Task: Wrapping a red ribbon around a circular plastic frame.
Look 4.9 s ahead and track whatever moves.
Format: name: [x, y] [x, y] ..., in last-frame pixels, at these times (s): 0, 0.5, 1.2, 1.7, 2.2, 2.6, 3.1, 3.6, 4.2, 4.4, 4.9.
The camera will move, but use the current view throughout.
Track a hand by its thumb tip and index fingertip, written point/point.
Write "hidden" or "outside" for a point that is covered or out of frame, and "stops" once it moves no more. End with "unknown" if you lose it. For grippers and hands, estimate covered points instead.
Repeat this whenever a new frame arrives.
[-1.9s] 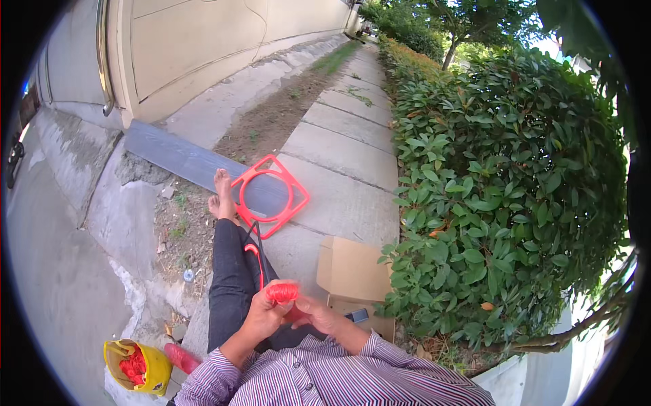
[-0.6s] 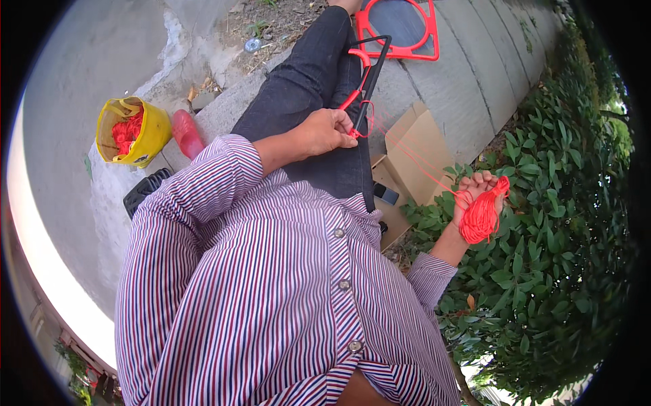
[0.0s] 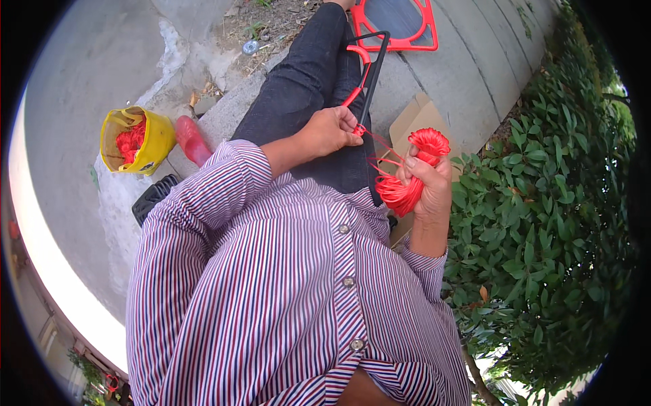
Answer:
red ribbon bundle: [412, 173] [451, 200] [469, 183] [476, 176] [424, 157] [423, 183] [384, 141] [336, 81] [440, 142] [493, 192] [403, 177]
black plastic frame partly wrapped in red: [365, 85] [366, 79] [370, 71] [362, 85] [362, 87] [360, 86] [372, 64] [372, 64] [362, 88] [366, 94] [369, 98]
left hand: [358, 139]/[352, 130] [382, 125]/[374, 101] [365, 96]/[361, 94] [368, 112]/[363, 113] [361, 110]/[364, 121] [355, 110]/[354, 110] [385, 114]/[380, 88] [327, 78]/[348, 62] [354, 117]/[354, 98] [354, 131]/[354, 104] [356, 129]/[355, 102]
right hand: [410, 160]/[414, 148] [479, 209]/[463, 174] [364, 125]/[377, 104] [493, 165]/[487, 157] [421, 140]/[424, 140] [432, 161]/[421, 155] [403, 134]/[375, 127] [409, 114]/[391, 106] [460, 156]/[461, 132] [507, 185]/[504, 166] [404, 163]/[400, 154]

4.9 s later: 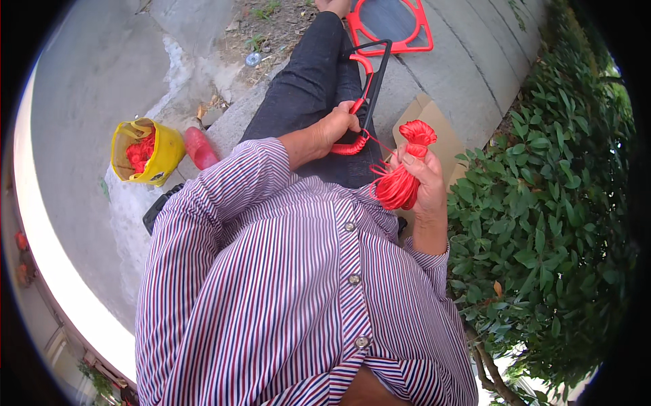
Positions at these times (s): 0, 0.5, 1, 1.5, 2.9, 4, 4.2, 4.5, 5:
red ribbon bundle: [405, 170] [440, 188] [357, 126] [381, 124] [340, 95] [503, 260] [542, 325] [380, 148] [358, 129]
black plastic frame partly wrapped in red: [367, 98] [364, 88] [354, 90] [367, 91] [367, 91] [371, 100] [355, 92] [355, 92] [354, 87]
left hand: [358, 130]/[355, 105] [389, 145]/[391, 112] [340, 108]/[337, 113] [356, 98]/[356, 100] [351, 110]/[358, 103] [360, 133]/[358, 108] [380, 146]/[398, 115] [339, 103]/[333, 108] [346, 101]/[335, 101]
right hand: [404, 156]/[401, 148] [463, 192]/[451, 168] [353, 133]/[358, 113] [380, 129]/[388, 113] [401, 125]/[393, 119] [555, 293]/[549, 247] [555, 367]/[582, 323] [385, 157]/[385, 136] [365, 133]/[370, 116]

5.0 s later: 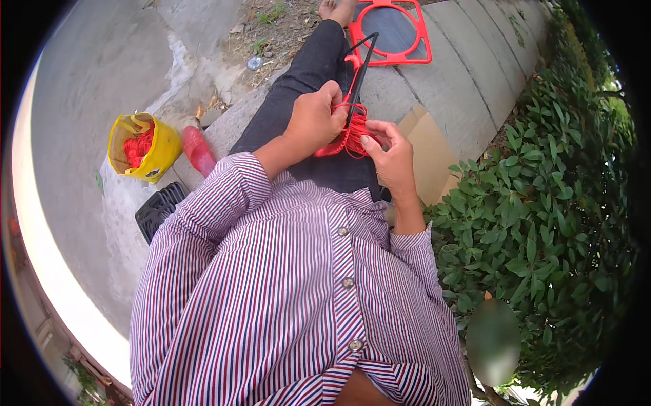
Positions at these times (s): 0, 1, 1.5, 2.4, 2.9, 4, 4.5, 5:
red ribbon bundle: [355, 135] [411, 123] [391, 156] [430, 184] [416, 139] [330, 96] [357, 136] [494, 200]
black plastic frame partly wrapped in red: [353, 93] [361, 100] [362, 99] [364, 102] [364, 102] [364, 102] [363, 96] [367, 105]
left hand: [345, 107]/[334, 106] [344, 109]/[335, 110] [365, 124]/[358, 121] [283, 65]/[279, 58] [83, 101]/[84, 101] [322, 87]/[335, 90] [344, 131]/[346, 113] [356, 135]/[362, 116]
right hand: [362, 139]/[367, 123] [449, 128]/[444, 116] [386, 142]/[387, 130] [445, 169]/[436, 155] [434, 126]/[419, 114] [424, 124]/[409, 110] [358, 145]/[370, 132] [515, 194]/[513, 174]

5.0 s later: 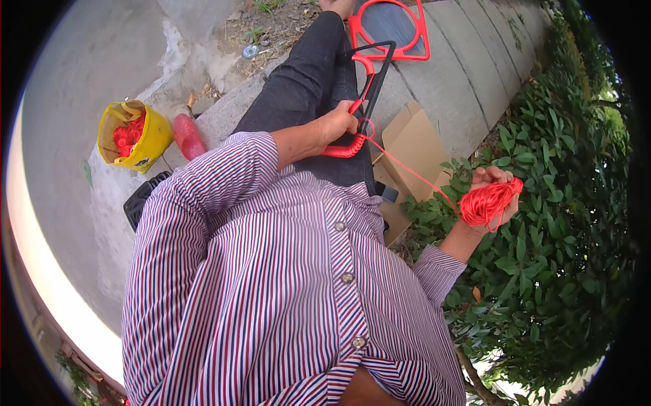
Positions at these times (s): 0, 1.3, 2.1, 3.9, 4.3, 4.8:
red ribbon bundle: [489, 201] [349, 134] [516, 218] [322, 123] [409, 120] [427, 175]
black plastic frame partly wrapped in red: [366, 99] [366, 100] [368, 101] [347, 98] [360, 95] [372, 106]
left hand: [355, 130]/[360, 111] [339, 117]/[339, 125] [357, 114]/[357, 124] [313, 119]/[326, 110] [339, 103]/[342, 79] [355, 137]/[361, 117]
right hand: [509, 196]/[508, 177] [347, 142]/[349, 125] [530, 219]/[524, 212] [334, 139]/[335, 124] [419, 128]/[420, 117] [434, 154]/[437, 148]

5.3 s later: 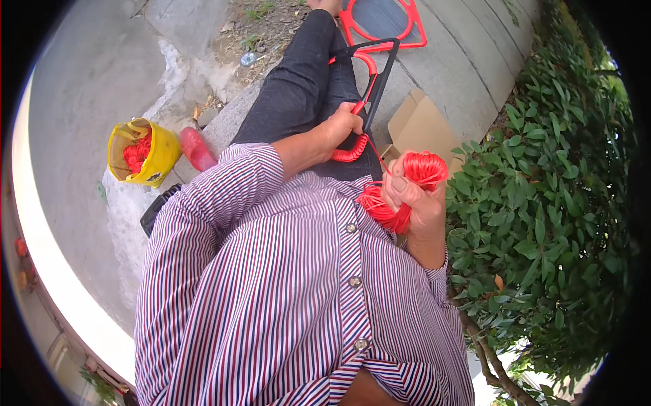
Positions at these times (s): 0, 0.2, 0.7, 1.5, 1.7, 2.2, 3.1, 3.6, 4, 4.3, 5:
red ribbon bundle: [403, 191] [430, 192] [349, 135] [504, 213] [481, 248] [433, 174] [356, 121] [506, 212] [379, 149] [447, 207] [405, 168]
black plastic frame partly wrapped in red: [367, 99] [368, 97] [362, 96] [367, 99] [366, 96] [370, 84] [364, 97] [365, 98] [368, 101] [369, 101] [362, 98]
left hand: [361, 128]/[363, 112] [357, 133]/[359, 102] [340, 114]/[339, 117] [357, 121]/[360, 127] [354, 125]/[358, 126] [394, 152]/[388, 121] [341, 125]/[341, 110] [355, 128]/[364, 116] [357, 134]/[366, 116] [359, 132]/[365, 117] [349, 93]/[347, 95]
right hand: [401, 179]/[400, 173] [442, 174]/[437, 161] [353, 143]/[353, 124] [540, 199]/[523, 187] [515, 228]/[493, 222] [462, 172]/[452, 144] [363, 146]/[366, 131] [530, 212]/[523, 174] [379, 137]/[374, 130] [465, 194]/[460, 190] [406, 175]/[405, 146]

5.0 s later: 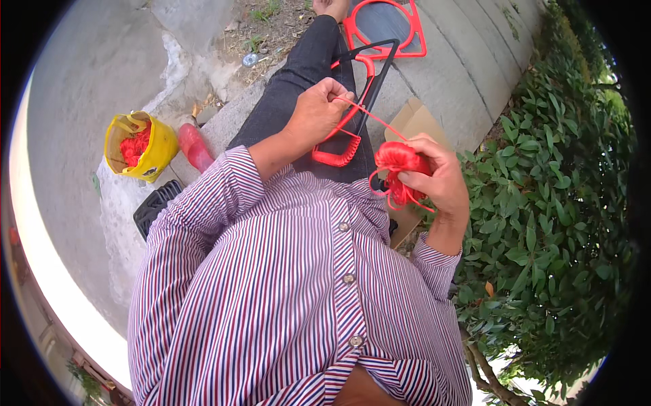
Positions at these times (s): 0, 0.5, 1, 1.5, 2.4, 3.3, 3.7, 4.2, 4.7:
red ribbon bundle: [401, 171] [355, 137] [336, 119] [529, 207] [415, 174] [374, 104] [372, 127] [374, 121] [382, 140]
black plastic frame partly wrapped in red: [361, 103] [357, 94] [355, 92] [360, 99] [362, 101] [367, 73] [370, 81] stops
left hand: [349, 97]/[347, 99] [345, 113]/[335, 116] [325, 85]/[330, 86] [357, 118]/[353, 123] [347, 130]/[350, 125] [365, 76]/[356, 89] [364, 86]/[355, 97] [363, 88]/[354, 99] [353, 121]/[357, 107]
right hand: [401, 178]/[401, 150] [351, 148]/[355, 129] [367, 131]/[381, 107] [546, 212]/[541, 205] [414, 169]/[414, 162] [367, 91]/[367, 91] [363, 117]/[362, 116] [363, 112]/[365, 117] [379, 130]/[378, 132]

